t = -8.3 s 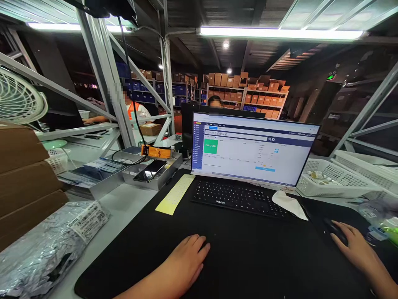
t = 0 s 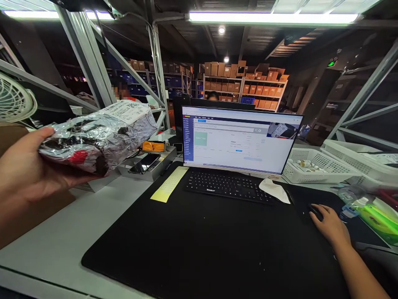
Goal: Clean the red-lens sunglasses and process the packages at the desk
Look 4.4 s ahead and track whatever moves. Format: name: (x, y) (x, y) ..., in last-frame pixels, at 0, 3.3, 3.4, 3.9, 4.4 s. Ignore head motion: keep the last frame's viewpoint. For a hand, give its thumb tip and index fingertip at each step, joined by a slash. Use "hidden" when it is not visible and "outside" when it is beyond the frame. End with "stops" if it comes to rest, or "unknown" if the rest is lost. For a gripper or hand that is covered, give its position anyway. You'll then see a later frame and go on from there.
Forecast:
black utility knife: hidden hidden (230, 247) (187, 260) (263, 239)

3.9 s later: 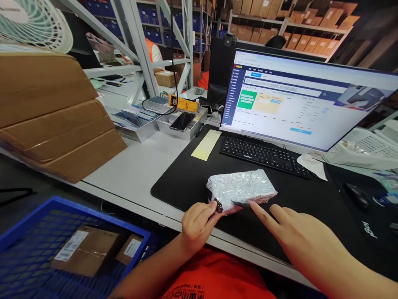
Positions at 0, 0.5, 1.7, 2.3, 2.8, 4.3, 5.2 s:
gray plastic-wrapped package: (241, 190) (242, 189) (248, 192) (229, 186) stops
black utility knife: (252, 207) (320, 203) (326, 206) (297, 192) (284, 186) (274, 190) (297, 179)
left hand: (219, 211)/(218, 206) (224, 215)/(217, 193) (232, 209)/(228, 178) (203, 181)/(221, 162) (250, 210)/(242, 201) (232, 203)/(234, 191) (239, 211)/(261, 189)
right hand: (291, 228)/(253, 204) (341, 223)/(320, 198) (339, 223)/(323, 201) (300, 201)/(292, 186) (287, 193)/(279, 181) (297, 188)/(277, 184) (307, 187)/(295, 176)

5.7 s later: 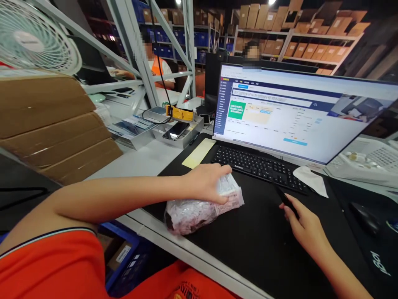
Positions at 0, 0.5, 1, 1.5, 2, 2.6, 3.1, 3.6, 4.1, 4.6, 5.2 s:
gray plastic-wrapped package: (203, 206) (195, 220) (194, 217) (192, 224) (191, 225) (191, 224) (194, 227) (197, 226) (204, 214) stops
black utility knife: (285, 200) (234, 179) (236, 180) (234, 181) (233, 182) (261, 189) (252, 181) (235, 184) (233, 231) (246, 187) (228, 215)
left hand: (224, 202)/(228, 179) (226, 200)/(219, 185) (221, 181)/(220, 184) (228, 196)/(216, 190) (228, 204)/(212, 192) (218, 203)/(218, 190) (226, 218)/(217, 204) (230, 197)/(215, 206) (221, 176)/(214, 185) (218, 174)/(213, 186) (218, 172)/(213, 185)
right hand: (285, 206)/(281, 195) (224, 190)/(229, 181) (225, 192)/(230, 180) (224, 195)/(229, 181) (223, 196)/(227, 183) (261, 196)/(253, 185) (244, 193)/(243, 185) (234, 194)/(232, 190) (252, 236)/(228, 225) (251, 190)/(237, 188) (228, 225)/(217, 222)

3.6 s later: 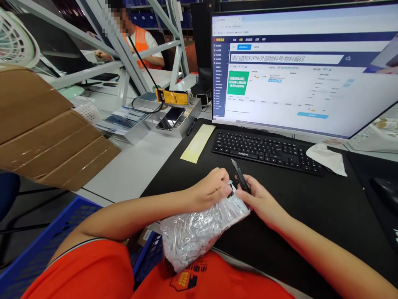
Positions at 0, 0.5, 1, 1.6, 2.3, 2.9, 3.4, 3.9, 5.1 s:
gray plastic-wrapped package: (203, 226) (210, 210) (209, 212) (210, 211) (202, 214) (208, 211) (205, 210) (204, 208) (212, 211)
black utility knife: (241, 177) (243, 236) (254, 181) (236, 216) (294, 172) (298, 183) stops
left hand: (236, 196)/(221, 203) (224, 167)/(218, 178) (221, 166)/(217, 179) (221, 164)/(217, 178) (210, 217)/(219, 212) (211, 266)/(213, 239) (197, 244)/(198, 228) (182, 238)/(199, 226) (217, 251)/(207, 232)
right hand: (240, 188)/(238, 181) (264, 241)/(236, 229) (261, 184)/(244, 182) (236, 227)/(223, 223) (296, 176)/(294, 169) (249, 235)/(238, 227) (215, 255)/(209, 229) (216, 234)/(203, 225) (231, 232)/(237, 244)

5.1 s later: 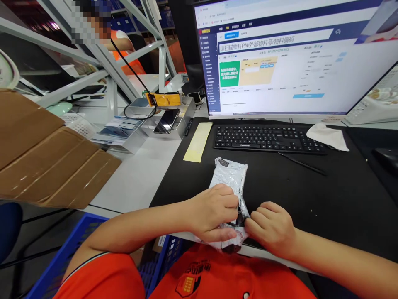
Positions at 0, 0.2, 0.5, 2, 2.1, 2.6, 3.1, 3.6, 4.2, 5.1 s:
left hand: (239, 240)/(224, 224) (232, 234)/(238, 223) (235, 252)/(234, 233) (237, 225)/(236, 209) (235, 229)/(232, 209) (224, 225)/(210, 211) (227, 256)/(224, 217) (235, 284)/(213, 232) (234, 284)/(211, 238) (226, 187)/(250, 186)
right hand: (248, 220)/(255, 231) (248, 230)/(251, 232) (244, 218)/(243, 219) (246, 234)/(242, 216) (242, 244)/(243, 220) (242, 235)/(251, 233) (229, 255)/(237, 229) (226, 255)/(242, 245) (242, 237)/(237, 228) (253, 215)/(247, 190)

